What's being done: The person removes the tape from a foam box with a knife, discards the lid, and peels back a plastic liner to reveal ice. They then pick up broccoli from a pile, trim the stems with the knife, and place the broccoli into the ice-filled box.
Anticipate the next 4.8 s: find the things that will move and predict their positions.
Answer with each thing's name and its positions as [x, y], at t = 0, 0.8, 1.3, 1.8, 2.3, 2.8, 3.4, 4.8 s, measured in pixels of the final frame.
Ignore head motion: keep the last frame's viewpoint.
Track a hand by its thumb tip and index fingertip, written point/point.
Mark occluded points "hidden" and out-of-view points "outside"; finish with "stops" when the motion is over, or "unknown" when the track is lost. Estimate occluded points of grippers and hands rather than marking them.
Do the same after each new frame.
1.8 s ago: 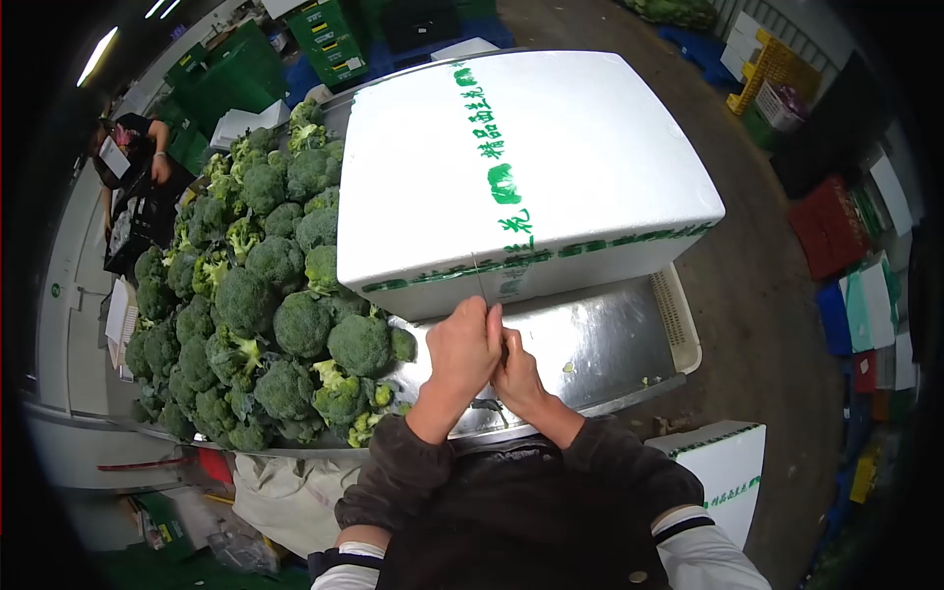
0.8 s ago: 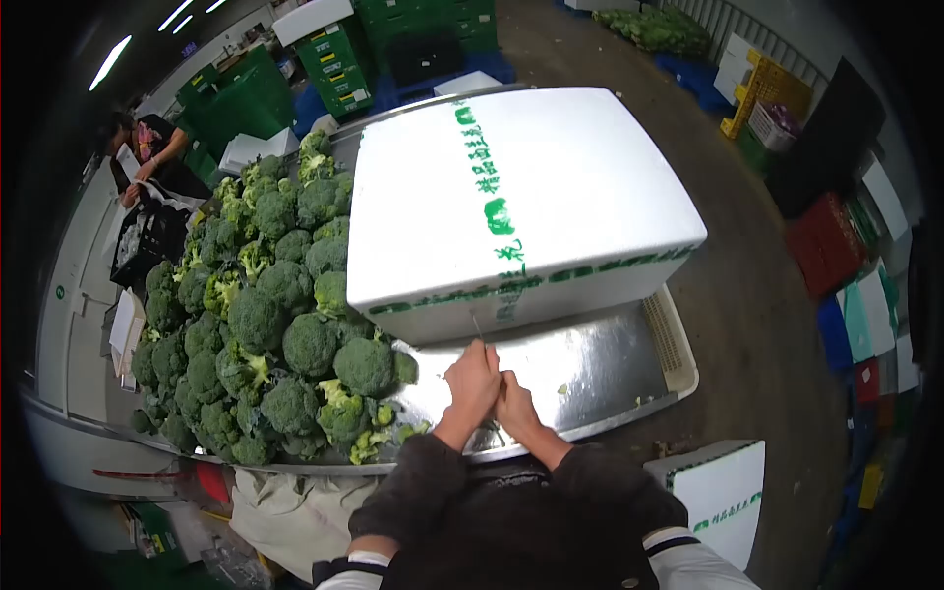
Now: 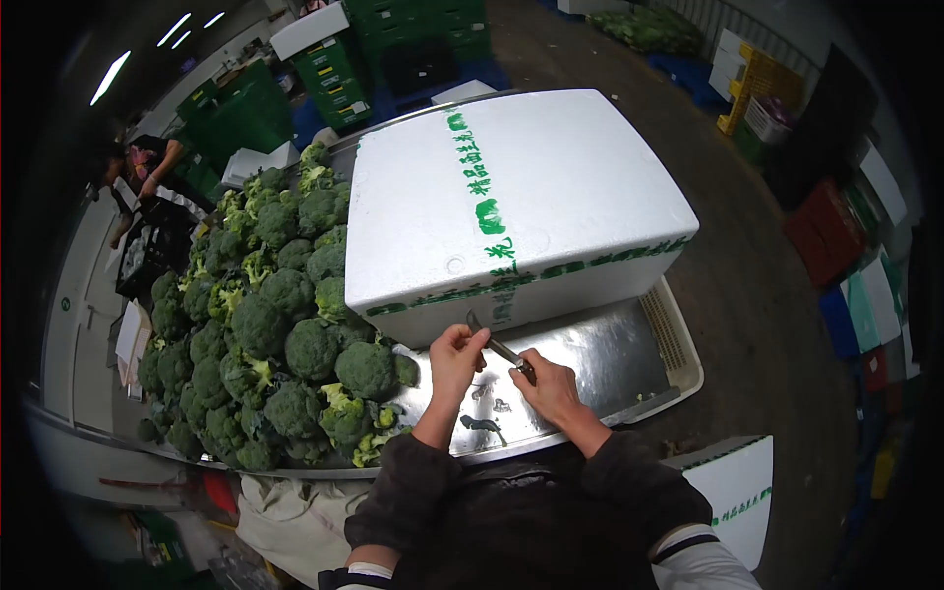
curved knife with wooden handle: [503, 351] [510, 329] [519, 322] [495, 376] [491, 402] stops
left hand: [484, 331]/[481, 339] [479, 310]/[481, 319] [479, 304]/[482, 311] [462, 357]/[463, 360] [434, 396]/[438, 410] [428, 364]/[426, 361] [507, 294]/[499, 293] [509, 318]/[506, 323]
right hand: [513, 373]/[524, 365] [529, 349]/[541, 340] [536, 339]/[543, 325] [506, 391]/[510, 370] [471, 290]/[467, 307] [560, 317]/[563, 341] [651, 362]/[654, 370] [594, 304]/[602, 286]

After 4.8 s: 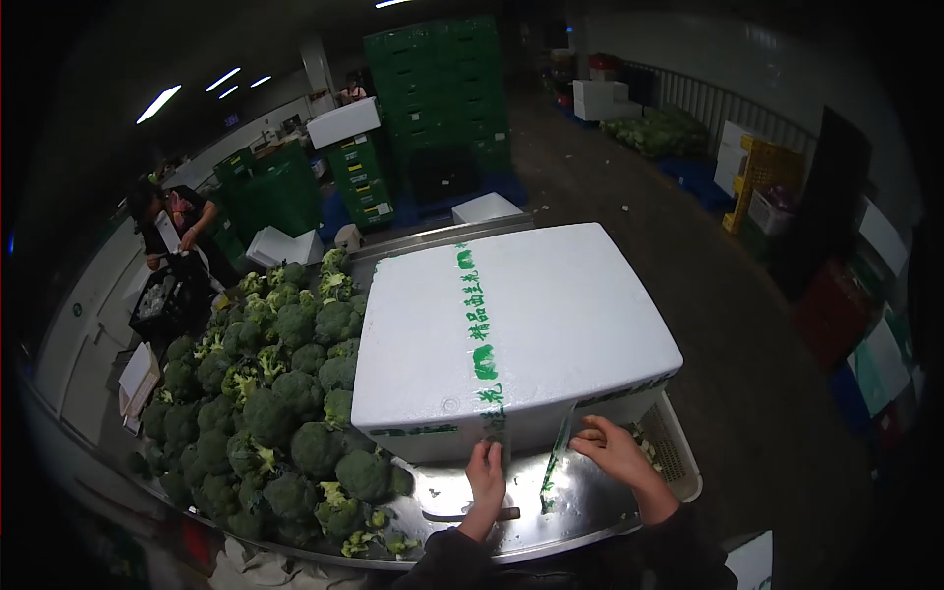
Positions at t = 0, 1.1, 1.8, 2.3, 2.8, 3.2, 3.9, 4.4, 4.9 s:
clear tape with green print: [481, 344] [491, 311] [495, 296] [525, 280] [504, 281] [476, 288] [471, 280] [443, 259] [451, 220]
left hand: [498, 448]/[495, 451] [484, 355]/[480, 347] [494, 379]/[491, 361] [495, 378]/[492, 351] [416, 354]/[400, 341] [402, 385]/[389, 369] [419, 389]/[394, 368] [415, 387]/[390, 361] [452, 204]/[450, 209]
right hand: [573, 442]/[585, 423] [662, 414]/[657, 410] [689, 347]/[695, 301] [683, 367]/[676, 376] [671, 240]/[670, 241] [603, 249]/[601, 247] [539, 143]/[536, 149] [387, 111]/[382, 112] [422, 122]/[419, 130]

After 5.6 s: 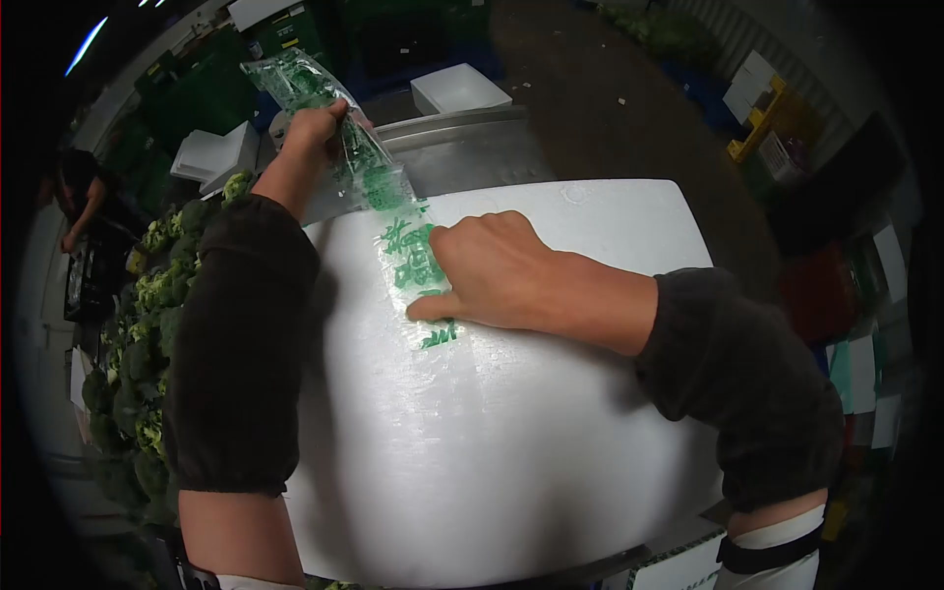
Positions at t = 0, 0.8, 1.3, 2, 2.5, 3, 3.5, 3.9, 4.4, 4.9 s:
clear tape with green print: [369, 165] [291, 143] [116, 412] outside hidden hidden outside outside outside hidden
left hand: [341, 96]/[354, 109] [269, 162]/[270, 167] [59, 422]/[67, 433] unknown
right hand: [431, 308]/[474, 280] [433, 202]/[454, 160] [419, 227]/[435, 177] outside outside outside outside outside outside [411, 538]/[425, 527]

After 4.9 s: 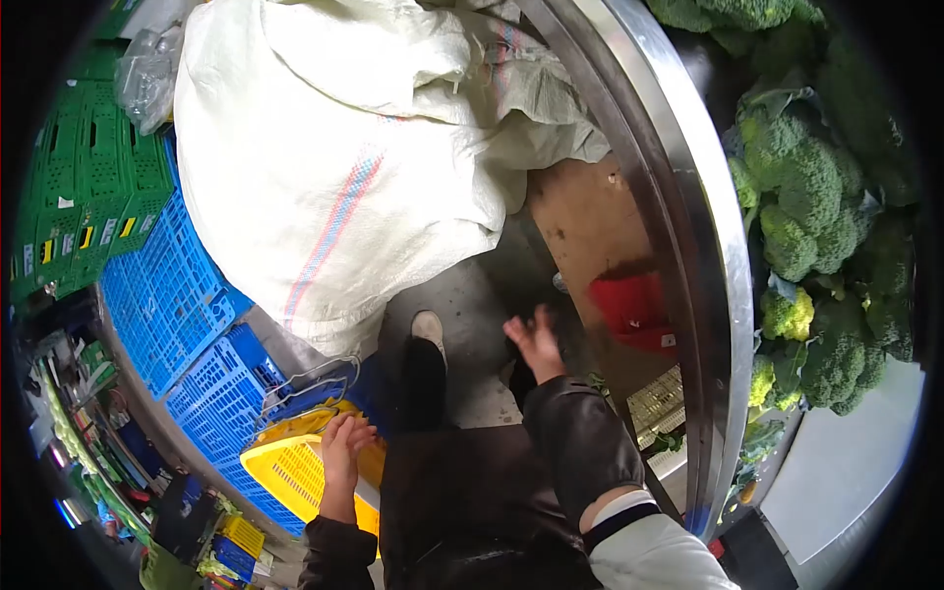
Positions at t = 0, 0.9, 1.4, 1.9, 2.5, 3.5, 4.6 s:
white foam box lid: hidden [882, 441] [879, 421] hidden outside [349, 478] hidden

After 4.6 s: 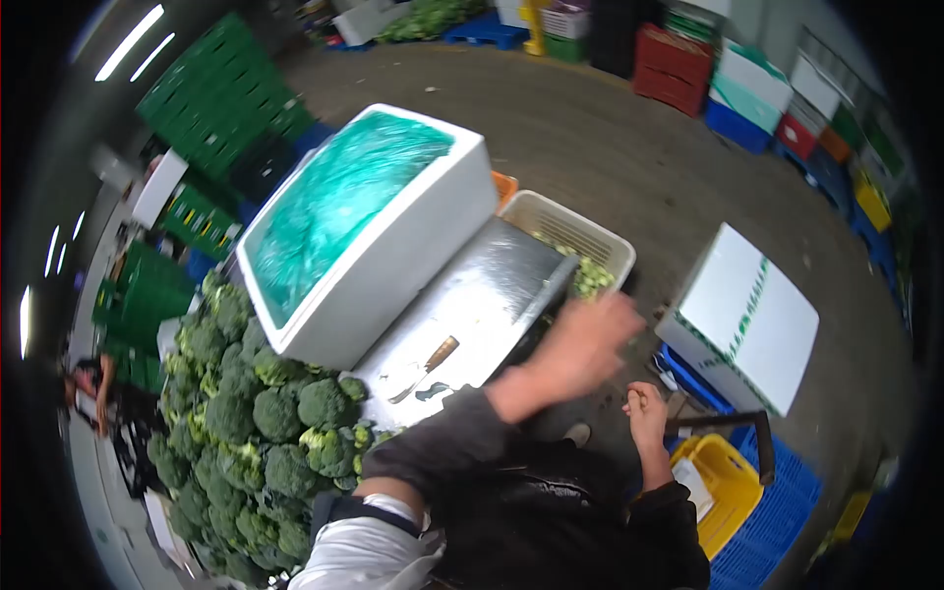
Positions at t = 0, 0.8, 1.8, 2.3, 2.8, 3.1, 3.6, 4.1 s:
green plastic liner: [347, 204] [320, 198] [359, 225] [354, 230] [356, 226] [360, 244] [360, 228] [417, 277]
left hand: [604, 362]/[617, 321] [297, 283]/[296, 273] [298, 402]/[298, 400] [279, 381]/[262, 359] [130, 325]/[129, 323] [279, 235]/[281, 233] [231, 240]/[225, 236] [226, 273]/[221, 273]
right hand: [633, 395]/[630, 391] [340, 192]/[333, 171] [505, 149]/[495, 136] [554, 177]/[546, 169] [393, 112]/[391, 111] [368, 115]/[374, 115] [360, 95]/[364, 103] [466, 94]/[477, 105]

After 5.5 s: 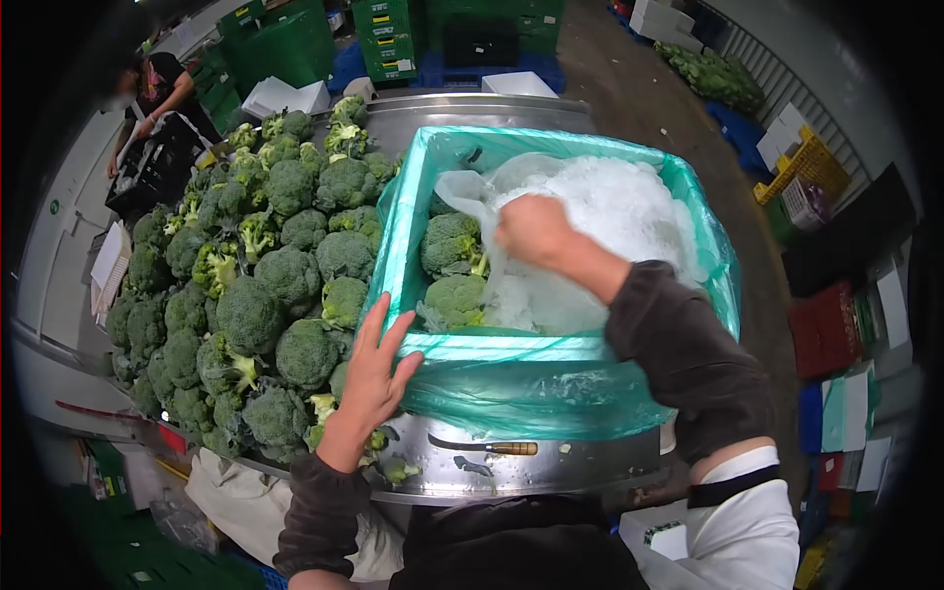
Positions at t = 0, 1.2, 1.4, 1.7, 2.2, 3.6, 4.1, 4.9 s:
curved knife with wooden handle: [485, 447] [485, 447] [485, 447] [485, 447] [487, 446] [600, 441] [548, 472] [724, 440]
thin translucent white sheet: [509, 243] [603, 191] [598, 196] [592, 197] [493, 186] stops
broccoli head: [454, 302] [468, 290] [492, 281] [452, 208] [437, 437] [484, 478] [501, 480] [231, 342]
left hand: [413, 354]/[407, 317] [482, 323]/[437, 287] [492, 312]/[460, 260] [456, 255]/[414, 173] [397, 442]/[414, 418] [498, 496]/[447, 445] [480, 468]/[487, 445] [191, 357]/[214, 330]
right hand: [506, 237]/[515, 235] [659, 234]/[666, 238] [659, 239]/[652, 224] [657, 251]/[647, 232] [516, 454]/[509, 443] [614, 472]/[622, 469] [586, 493]/[597, 480] [725, 467]/[722, 462]

